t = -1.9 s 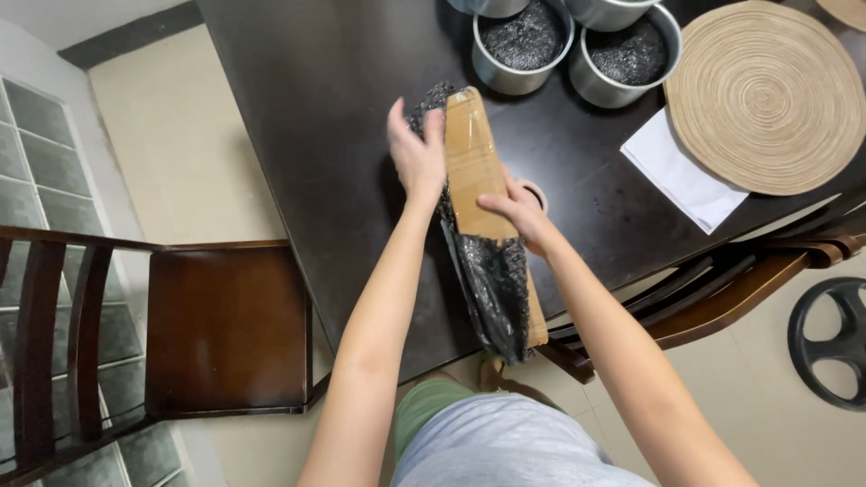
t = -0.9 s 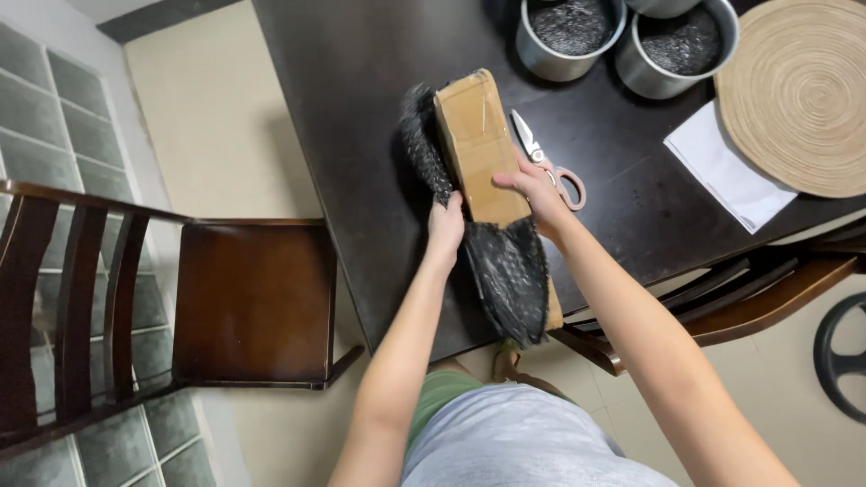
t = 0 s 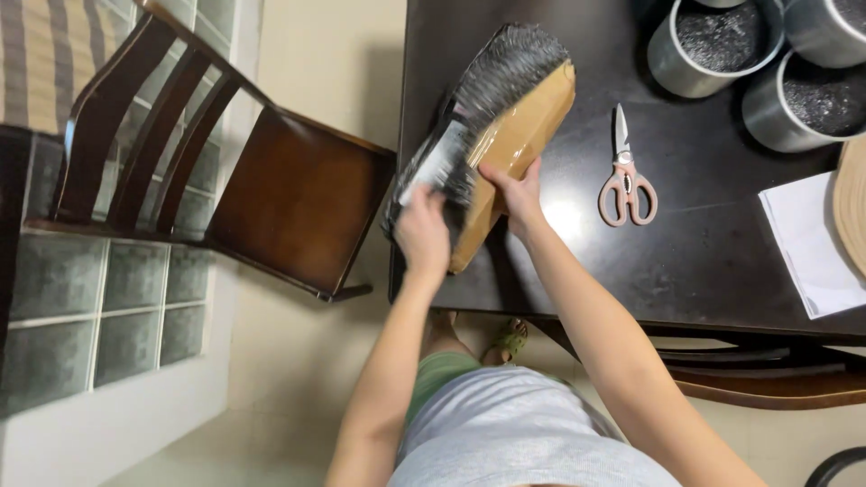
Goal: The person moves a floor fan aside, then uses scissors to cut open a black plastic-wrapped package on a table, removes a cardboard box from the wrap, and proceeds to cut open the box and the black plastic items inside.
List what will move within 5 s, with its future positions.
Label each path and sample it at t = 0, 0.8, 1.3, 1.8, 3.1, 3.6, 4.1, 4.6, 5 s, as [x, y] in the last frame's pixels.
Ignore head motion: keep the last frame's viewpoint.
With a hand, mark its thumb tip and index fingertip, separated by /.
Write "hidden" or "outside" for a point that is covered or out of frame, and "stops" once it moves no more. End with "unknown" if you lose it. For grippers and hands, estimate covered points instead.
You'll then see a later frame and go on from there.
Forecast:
brown cardboard box: [511, 152] [507, 148] [568, 135] stops
black bubble wrap: [467, 115] [467, 94] [509, 79] stops
pink-handled scissors: [625, 169] [625, 169] [621, 141] [601, 219] [544, 304] [556, 293] [574, 298] [570, 271] [563, 249]
left hand: [437, 194]/[427, 188] [454, 202]/[437, 175] [464, 218]/[467, 158] [499, 221]/[485, 166] [514, 227]/[512, 182] [519, 216]/[514, 171] [510, 210]/[512, 176] [514, 206]/[512, 171] [520, 210]/[511, 170]
right hand: [485, 168]/[520, 145] [520, 143]/[539, 111] [616, 173]/[620, 161] [578, 247]/[600, 232] [559, 325]/[515, 302] [566, 308]/[520, 288] [580, 312]/[540, 294] [583, 279]/[535, 270] [580, 261]/[531, 253]

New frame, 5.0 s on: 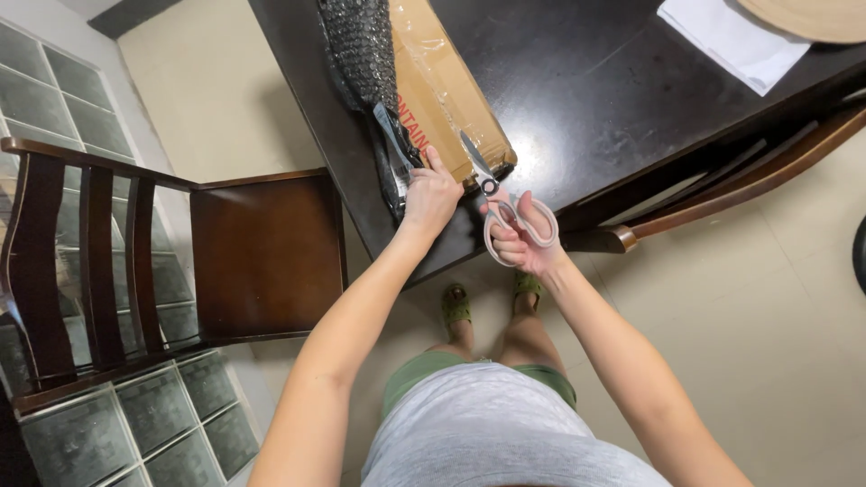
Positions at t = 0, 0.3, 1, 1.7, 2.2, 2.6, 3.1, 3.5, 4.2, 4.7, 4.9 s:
brown cardboard box: [438, 88] [438, 88] [368, 68] [390, 84] [384, 75] [389, 82] [393, 88] [396, 98] [370, 85] [358, 116] [358, 122]
black bubble wrap: [365, 74] [365, 74] [322, 73] [328, 80] [327, 72] [329, 87] [329, 87] [311, 90] [308, 120] [317, 183] [315, 186]
pink-handled scissors: [495, 193] [486, 165] [419, 100] [420, 92] [414, 91] [414, 41] [389, 20] [426, 13] [407, 106] [411, 44] [407, 25]
left hand: [458, 178]/[427, 148] [454, 177]/[423, 145] [415, 186]/[378, 151] [409, 106]/[361, 102] [401, 102]/[365, 89] [378, 107]/[367, 104] [378, 115]/[377, 117] [350, 139]/[353, 135] [361, 132]/[361, 130] [386, 160]/[384, 156] [385, 158]/[385, 161]
right hand: [530, 191]/[484, 210] [521, 155]/[477, 183] [435, 84]/[420, 123] [437, 74]/[422, 114] [435, 74]/[416, 111] [416, 59]/[416, 56] [401, 31]/[399, 14] [442, 36]/[440, 18] [411, 144]/[419, 85] [431, 73]/[420, 36] [430, 43]/[424, 23]

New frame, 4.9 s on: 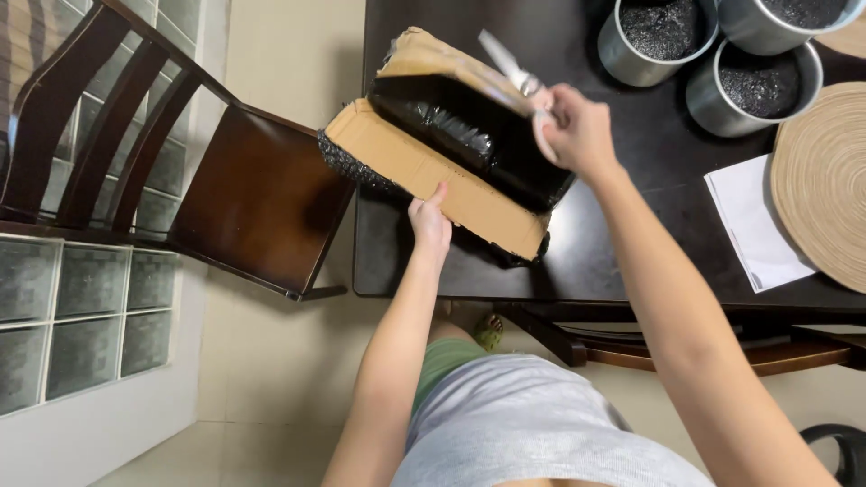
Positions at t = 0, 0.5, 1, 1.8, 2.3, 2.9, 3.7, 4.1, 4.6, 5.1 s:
brown cardboard box: [447, 156] [468, 140] [475, 139] [476, 79] [473, 81] [467, 81] [457, 93] [462, 119] [527, 145] [543, 136]
black bubble wrap: [365, 176] [358, 172] [362, 171] [374, 100] [374, 100] [374, 100] [378, 117] [402, 167] [457, 233] [457, 233]
pink-handled scissors: [532, 91] [600, 34] [621, 29] [589, 232] [556, 222] [569, 206] [581, 197] [547, 191] [542, 197] [500, 184]
small black plastic-wrapped packet: [525, 173] [540, 164] [540, 168] [539, 148] [539, 148] [539, 148] [539, 148] [531, 155] [613, 140] [613, 140]
long black plastic-wrapped bundle: [433, 119] [443, 104] [449, 105] [466, 48] [466, 48] [466, 48] [466, 48] [441, 104] [501, 158] [501, 158]
left hand: [440, 184]/[438, 185] [436, 185]/[432, 177] [428, 185]/[422, 172] [481, 119]/[525, 63] [550, 107]/[560, 82] [552, 109]/[560, 84] [409, 100]/[376, 52] [436, 165]/[393, 151] [461, 166]/[460, 176] [440, 72]/[428, 89]
right hand: [544, 117]/[548, 97] [584, 68]/[601, 53] [602, 59]/[631, 44] [603, 224]/[593, 234] [559, 226]/[550, 237] [568, 205]/[559, 225] [576, 211]/[570, 212] [545, 219]/[546, 202] [553, 222]/[560, 193] [501, 196]/[511, 176]

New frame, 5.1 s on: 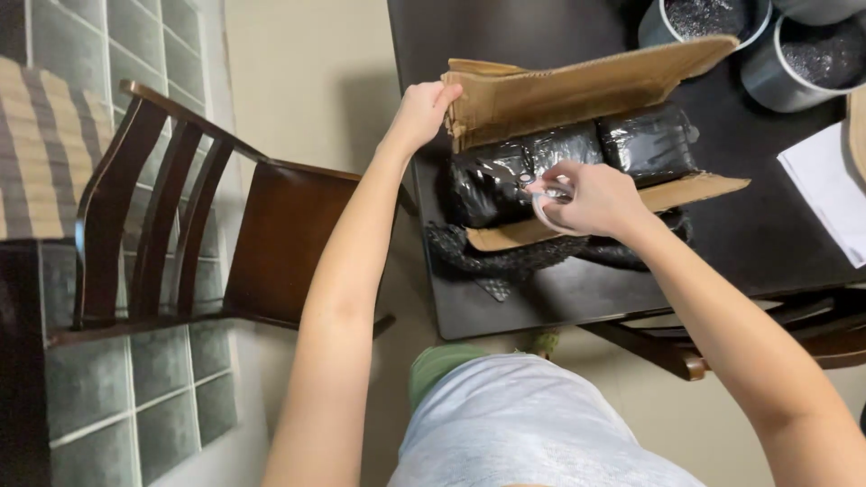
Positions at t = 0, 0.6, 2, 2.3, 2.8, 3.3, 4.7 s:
brown cardboard box: [575, 129] [584, 142] [549, 117] [549, 117] [549, 117] [566, 113] [551, 115]
pink-handled scissors: [541, 189] [512, 139] [646, 190] [643, 177] [644, 204] [701, 138] [779, 219]
left hand: [457, 83]/[446, 101] [475, 88]/[460, 108] [555, 217]/[542, 136] [535, 193]/[513, 112] [525, 175]/[516, 97] [616, 226]/[628, 198] [663, 217]/[695, 174]
right hand: [545, 203]/[551, 178] [502, 141]/[511, 150] [625, 199]/[642, 205] [616, 193]/[644, 195] [622, 212]/[643, 214] [673, 150]/[707, 151] [788, 229]/[784, 214]

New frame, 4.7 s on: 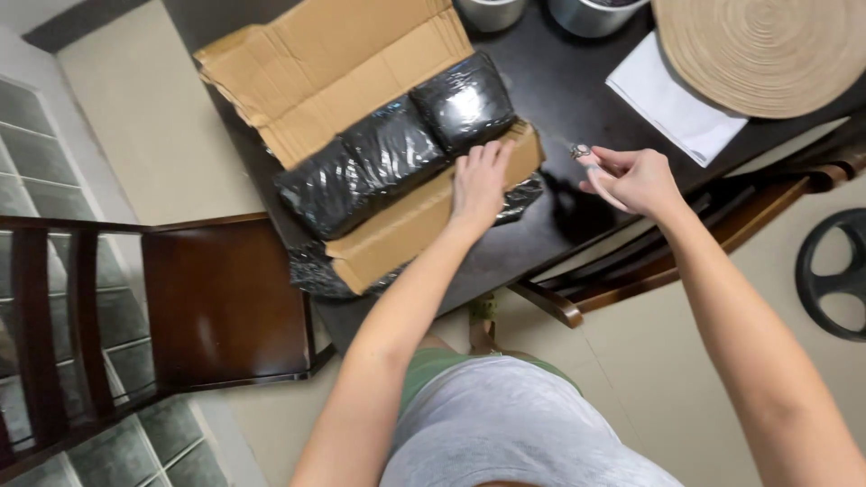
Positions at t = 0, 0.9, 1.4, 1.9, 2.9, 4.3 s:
brown cardboard box: [372, 133] [389, 121] [400, 114] [414, 117] [359, 108] [359, 108]
black bubble wrap: [325, 275] [349, 261] [352, 260] [374, 263] [334, 260] [334, 260]
pink-handled scissors: [585, 158] [572, 140] [583, 143] [548, 163] [466, 138] [480, 137]
small black plastic-wrapped packet: [464, 103] [467, 118] [477, 115] [488, 115] [462, 128] [440, 77]
long black plastic-wrapped bundle: [363, 168] [355, 153] [365, 148] [377, 146] [311, 136] [311, 136]
left hand: [503, 187]/[508, 142] [479, 202]/[497, 169] [483, 207]/[504, 171] [509, 207]/[504, 177] [430, 181]/[426, 119] [434, 57]/[409, 41]
right hand: [591, 165]/[589, 151] [574, 147]/[584, 155] [590, 151]/[597, 154] [556, 174]/[548, 163] [456, 157]/[474, 146] [460, 157]/[474, 150]

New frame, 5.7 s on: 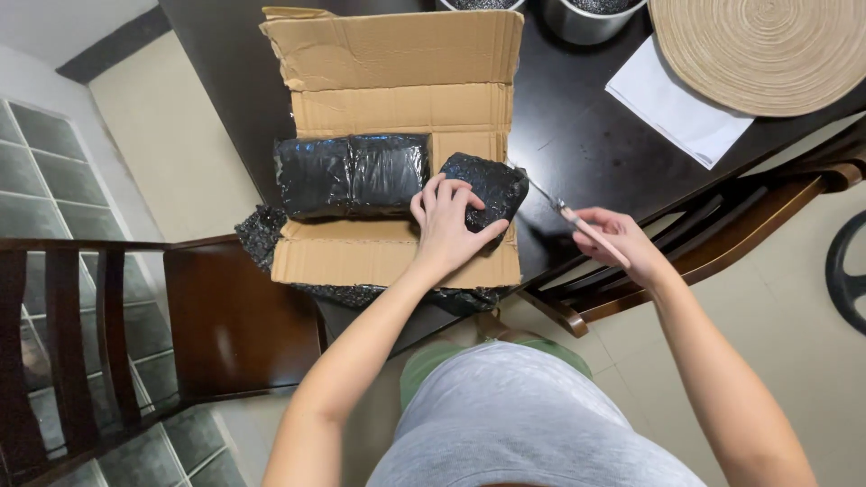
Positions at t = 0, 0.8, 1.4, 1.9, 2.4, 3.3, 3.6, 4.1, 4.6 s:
brown cardboard box: [399, 142] [416, 160] [412, 183] stops
black bubble wrap: [365, 295] [294, 255] [299, 297] stops
pink-handled scissors: [566, 212] [566, 241] [471, 295] [493, 285] [478, 312] [471, 302] [478, 299] [473, 313] [462, 296]
small black plastic-wrapped packet: [484, 192] [452, 236] [398, 215] [394, 229] [396, 232] [411, 229] [415, 229] [411, 235] [409, 237]
long black plastic-wrapped bundle: [352, 176] [365, 146] [379, 171] stops
left hand: [500, 228]/[479, 211] [446, 274]/[450, 198] [404, 248]/[399, 236] [426, 259]/[419, 260] [430, 249]/[421, 247] [432, 246]/[425, 244] [428, 250]/[425, 249] [426, 245]/[420, 245] [423, 250]/[418, 250]
right hand: [579, 230]/[572, 215] [578, 259]/[561, 257] [485, 298]/[466, 316] [509, 289]/[481, 305] [498, 315]/[470, 335] [491, 305]/[465, 320] [502, 297]/[469, 318] [502, 306]/[467, 335] [479, 295]/[454, 315]

